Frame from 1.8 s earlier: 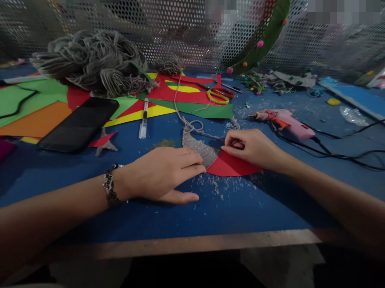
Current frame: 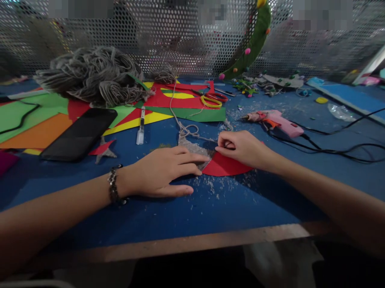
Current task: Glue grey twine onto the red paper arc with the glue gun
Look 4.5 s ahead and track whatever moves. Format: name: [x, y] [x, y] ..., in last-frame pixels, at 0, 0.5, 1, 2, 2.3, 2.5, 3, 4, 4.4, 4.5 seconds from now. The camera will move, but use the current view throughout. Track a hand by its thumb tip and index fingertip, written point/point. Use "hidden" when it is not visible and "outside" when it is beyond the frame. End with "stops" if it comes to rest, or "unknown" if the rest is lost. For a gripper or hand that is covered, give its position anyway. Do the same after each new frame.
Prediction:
red paper arc partly wrapped in twine: [218, 164] [218, 164] [217, 164] [217, 163] [217, 163] [218, 163] [221, 164] [228, 166] [222, 155] [222, 154]
left hand: [194, 191]/[198, 177] [195, 179]/[199, 175] [196, 176]/[199, 175] [191, 180]/[201, 179] [189, 180]/[198, 179] [190, 183]/[197, 181] [198, 169]/[188, 166] [213, 162]/[221, 149] [200, 155]/[198, 146] [197, 151]/[194, 144]
right hand: [217, 148]/[224, 151] [216, 148]/[224, 150] [216, 148]/[224, 151] [216, 148]/[223, 150] [216, 149]/[222, 150] [216, 148]/[219, 147] [229, 154]/[225, 147] [246, 157]/[246, 160] [267, 144]/[251, 151] [267, 140]/[253, 149]

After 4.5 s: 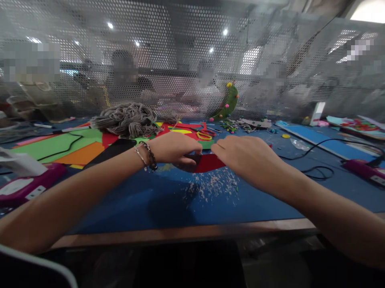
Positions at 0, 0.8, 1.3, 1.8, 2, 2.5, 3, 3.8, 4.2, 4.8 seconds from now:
red paper arc partly wrapped in twine: [206, 163] [196, 133] [191, 133] [186, 133] [191, 131] [212, 186] [210, 187] stops
pink glue gun: [250, 149] [250, 149] [250, 149] [250, 149] [250, 149] [250, 149] [248, 148] [223, 152] [218, 159] [218, 159]
grey twine strand: hidden [192, 155] [197, 159] [166, 156] stops
left hand: [192, 163]/[190, 159] [189, 150]/[174, 150] [187, 151]/[174, 153] [183, 149]/[171, 153] [185, 153]/[170, 158] [190, 178]/[184, 179] [189, 178]/[194, 173] [184, 173]/[187, 179] stops
right hand: [226, 153]/[222, 159] [192, 164]/[194, 165] [200, 160]/[199, 171] [213, 150]/[210, 156] [225, 140]/[224, 152] [243, 140]/[243, 146] [243, 151]/[253, 156] [221, 163]/[230, 156] [220, 168]/[225, 162] [220, 169]/[225, 162]

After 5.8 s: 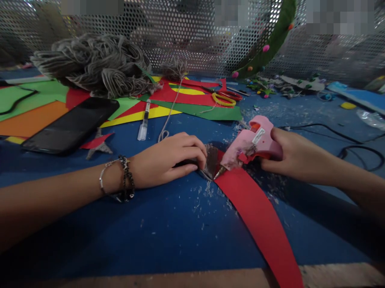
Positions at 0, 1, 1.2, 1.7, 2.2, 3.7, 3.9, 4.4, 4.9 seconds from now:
red paper arc partly wrapped in twine: [241, 190] [241, 188] [241, 188] [241, 188] [241, 189] [238, 183] [233, 179] [228, 173] [228, 173]
pink glue gun: [252, 142] [253, 139] [254, 138] [256, 137] [256, 136] [277, 114] [296, 102] [333, 93] [333, 93]
left hand: [196, 163]/[199, 173] [195, 163]/[198, 172] [196, 164]/[199, 172] [196, 163]/[198, 172] [196, 164]/[199, 172] [196, 164]/[199, 173] [197, 163]/[201, 171] [106, 116]/[96, 105] [104, 110]/[94, 83]
right hand: [258, 160]/[268, 149] [259, 157]/[267, 145] [259, 156]/[269, 145] [258, 155]/[267, 143] [259, 153]/[266, 142] [269, 135]/[282, 129] [279, 125]/[292, 122] [294, 120]/[301, 113] [300, 117]/[311, 117]

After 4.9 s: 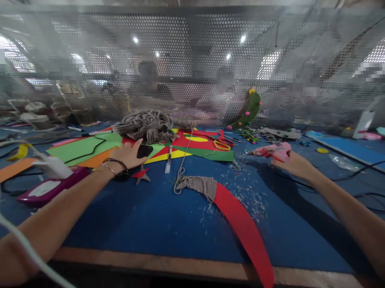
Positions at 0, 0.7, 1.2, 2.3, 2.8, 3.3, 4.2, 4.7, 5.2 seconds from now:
red paper arc partly wrapped in twine: [227, 202] [227, 202] [227, 203] [226, 200] [228, 201] [228, 200] [221, 200] [228, 200] [230, 177]
pink glue gun: [276, 150] [281, 162] stops
grey twine strand: [180, 176] [180, 176] [182, 165] [216, 161] [223, 156] [225, 161] [184, 152] [188, 153] [191, 153]
left hand: [149, 154]/[145, 140] [191, 190]/[182, 189] [192, 191]/[179, 194] [197, 187]/[207, 178] [215, 185]/[220, 166] [220, 169]/[219, 176] [165, 140]/[170, 135] [179, 139]/[164, 156] [168, 172]/[162, 174]
right hand: [271, 161]/[277, 161] [204, 182]/[196, 178] [182, 190]/[184, 189] [235, 150]/[226, 156] [231, 145]/[229, 142] [243, 139]/[236, 138] [222, 179]/[221, 183] [215, 185]/[226, 184] [232, 165]/[244, 170]

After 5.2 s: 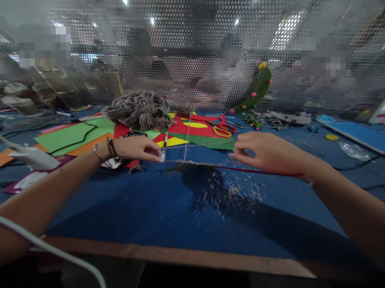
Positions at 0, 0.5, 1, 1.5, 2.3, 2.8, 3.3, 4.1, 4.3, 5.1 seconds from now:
red paper arc partly wrapped in twine: [229, 168] [227, 183] [233, 170] [236, 184] [222, 206] stops
grey twine strand: [186, 142] [188, 148] [190, 154] [193, 163] [177, 155] [187, 157] [187, 158] [187, 159] [187, 160] [174, 147]
left hand: [161, 162]/[155, 165] [182, 147]/[166, 160] [171, 149]/[162, 157] [188, 160]/[179, 160] [196, 183]/[203, 185] [193, 194]/[206, 200] [188, 199]/[204, 200] [201, 205]/[213, 191] [197, 207]/[209, 198] [207, 186]/[213, 169]
right hand: [231, 156]/[245, 161] [223, 168]/[235, 174] [233, 153]/[248, 160] [226, 172]/[233, 174] [222, 182]/[225, 185] [220, 175]/[224, 179] [218, 173]/[222, 177] [219, 174]/[225, 176] [219, 173]/[226, 175] [231, 158]/[224, 157]

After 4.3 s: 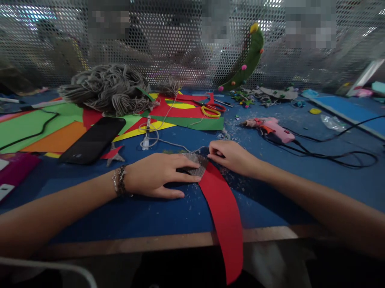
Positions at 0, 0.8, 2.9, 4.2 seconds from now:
red paper arc partly wrapped in twine: [215, 188] [215, 188] [214, 182] [230, 153]
grey twine strand: [173, 144] [156, 131] stops
black smartphone: [93, 141] [93, 141] [91, 139] [94, 132]
left hand: [186, 193]/[200, 181] [197, 170]/[203, 152] [95, 155]/[84, 127] [221, 166]/[191, 175]
right hand: [209, 156]/[216, 157] [221, 138]/[213, 138] [219, 170]/[212, 163] [225, 145]/[216, 143]

